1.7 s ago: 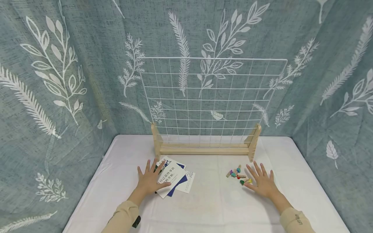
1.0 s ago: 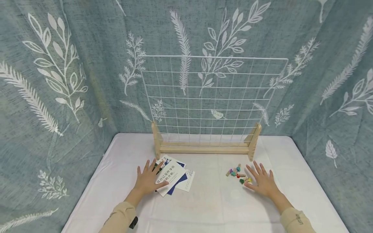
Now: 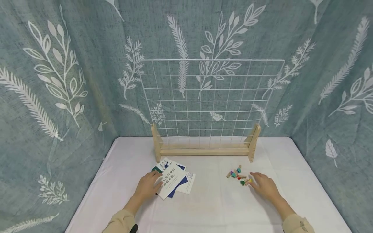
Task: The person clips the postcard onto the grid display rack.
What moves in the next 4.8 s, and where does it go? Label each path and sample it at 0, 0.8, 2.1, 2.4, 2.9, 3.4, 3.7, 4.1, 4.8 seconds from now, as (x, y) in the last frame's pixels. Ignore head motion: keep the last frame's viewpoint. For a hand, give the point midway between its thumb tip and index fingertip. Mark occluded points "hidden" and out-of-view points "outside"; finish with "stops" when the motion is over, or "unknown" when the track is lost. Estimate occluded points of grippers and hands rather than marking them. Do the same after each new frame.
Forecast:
white postcard with black text: (171, 180) (170, 181) (170, 180) (170, 179) (169, 178) (169, 178) (170, 183) (175, 184) (179, 180)
right hand: (240, 176) (237, 177) (236, 181) (236, 182) (236, 178) (238, 178) (237, 177) (238, 175) (238, 173)

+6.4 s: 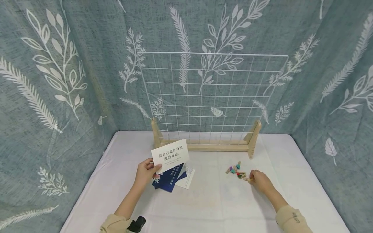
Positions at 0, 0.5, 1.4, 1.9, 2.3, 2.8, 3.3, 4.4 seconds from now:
white postcard with black text: (171, 156) (169, 152) (167, 147) (166, 139) (165, 129) (159, 113) (160, 99) (163, 75)
wooden clip with yellow heart: (248, 179) (249, 176) (243, 164) (236, 156) (230, 144) (217, 125) (202, 94) (193, 64)
left hand: (154, 162) (152, 159) (149, 152) (148, 145) (146, 134) (140, 119) (140, 104) (142, 81)
right hand: (241, 179) (243, 174) (235, 160) (226, 155) (221, 143) (209, 125) (197, 94) (189, 66)

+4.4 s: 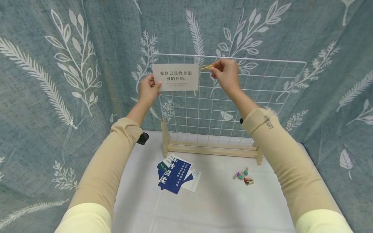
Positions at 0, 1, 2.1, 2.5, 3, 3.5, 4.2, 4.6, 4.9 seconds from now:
left hand: (155, 82) (159, 77) (153, 78) (155, 80) (163, 83) (174, 89) (182, 109) (181, 115) (178, 119)
right hand: (202, 69) (198, 65) (201, 69) (205, 73) (204, 82) (205, 89) (208, 105) (207, 112) (210, 118)

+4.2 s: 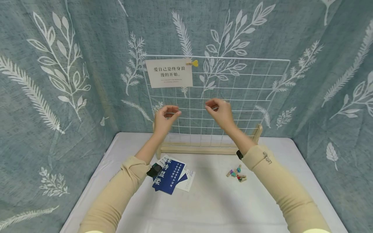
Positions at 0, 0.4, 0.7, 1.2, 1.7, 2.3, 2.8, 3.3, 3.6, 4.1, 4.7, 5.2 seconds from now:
left hand: (173, 110) (172, 116) (169, 121) (167, 131) (165, 140) (162, 151) (160, 156) (161, 161) (161, 164) (161, 165) (161, 171) (159, 173)
right hand: (198, 106) (198, 112) (201, 119) (206, 129) (209, 137) (214, 147) (221, 152) (226, 155) (228, 157) (230, 159) (231, 163) (232, 164)

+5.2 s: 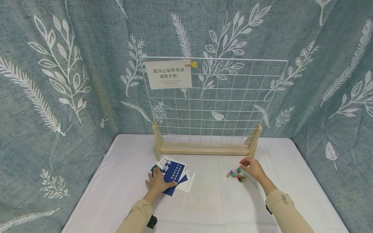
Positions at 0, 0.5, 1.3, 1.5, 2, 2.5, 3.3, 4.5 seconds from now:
navy postcard with white text: (170, 178) (172, 177) (172, 176) (173, 175) (170, 175) (170, 176) (173, 173) (174, 170)
left hand: (160, 174) (160, 175) (161, 175) (161, 175) (157, 171) (154, 170) (158, 168) (157, 166)

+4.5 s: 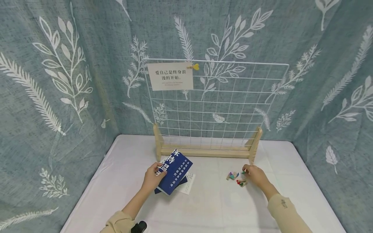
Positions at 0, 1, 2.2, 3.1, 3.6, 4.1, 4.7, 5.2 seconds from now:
navy postcard with white text: (174, 172) (184, 159) (194, 145) (201, 134) (206, 128) (212, 118) (214, 110) (216, 103)
wooden clip with teal heart: (244, 172) (241, 169) (237, 160) (238, 151) (238, 142) (237, 133) (237, 119) (236, 107)
left hand: (158, 168) (169, 158) (180, 145) (185, 135) (190, 129) (195, 120) (198, 113) (199, 107)
right hand: (235, 171) (231, 167) (227, 158) (228, 150) (228, 140) (228, 131) (228, 119) (231, 107)

